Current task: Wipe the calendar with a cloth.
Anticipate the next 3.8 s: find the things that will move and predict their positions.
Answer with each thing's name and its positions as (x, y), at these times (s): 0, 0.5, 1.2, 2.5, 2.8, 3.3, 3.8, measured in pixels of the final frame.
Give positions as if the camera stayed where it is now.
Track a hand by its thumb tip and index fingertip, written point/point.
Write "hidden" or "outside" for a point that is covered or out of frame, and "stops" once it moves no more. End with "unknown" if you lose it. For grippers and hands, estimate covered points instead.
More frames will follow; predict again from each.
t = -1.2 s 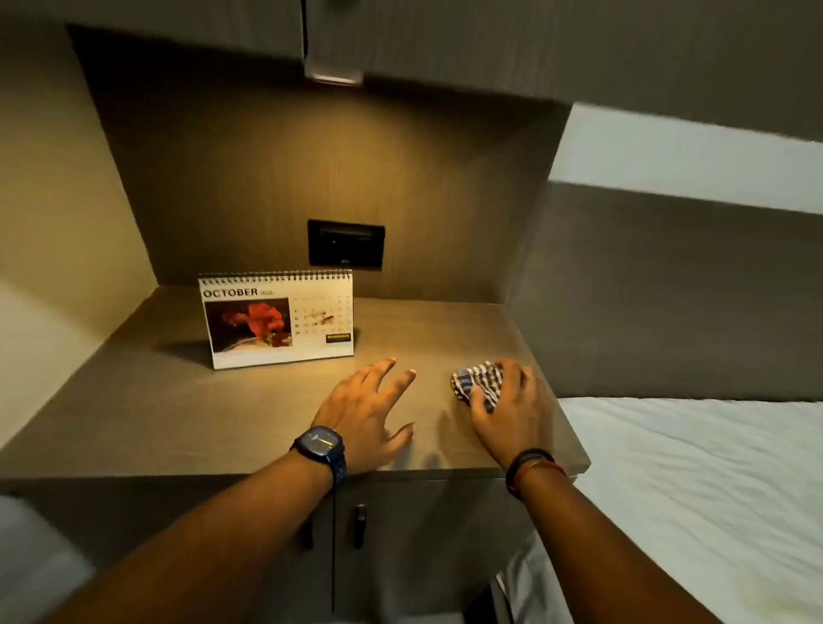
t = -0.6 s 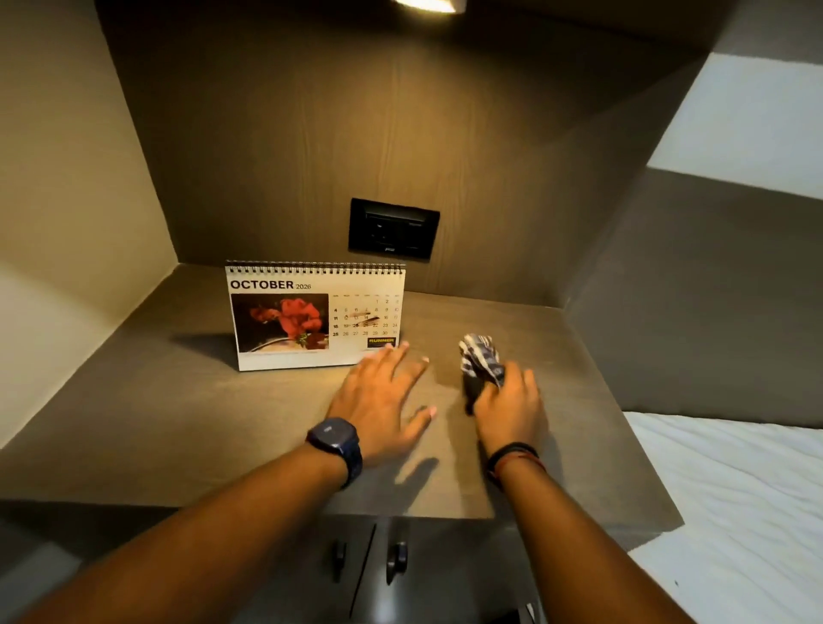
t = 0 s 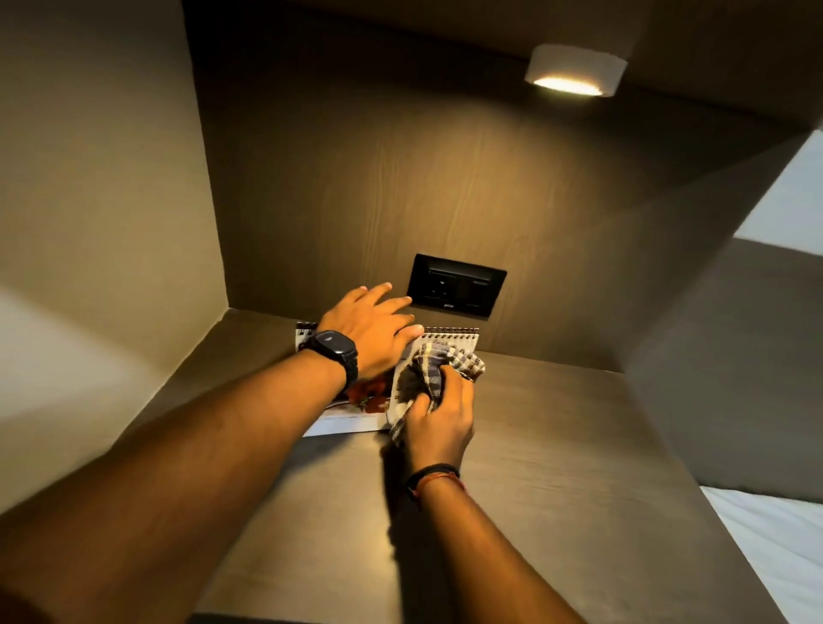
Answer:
checkered cloth: (440, 369) (426, 384) (453, 400) (438, 403) (419, 407) (419, 408) (470, 411)
left hand: (417, 325)/(414, 315) (417, 326)/(416, 314) (418, 327)/(410, 322) (422, 363)/(415, 316) (418, 370)/(418, 316) (409, 372)/(416, 314) (420, 369)/(423, 295)
right hand: (428, 399)/(439, 367) (418, 407)/(423, 380) (456, 410)/(465, 389) (440, 416)/(450, 391) (423, 424)/(426, 396) (423, 423)/(423, 395) (469, 426)/(472, 397)

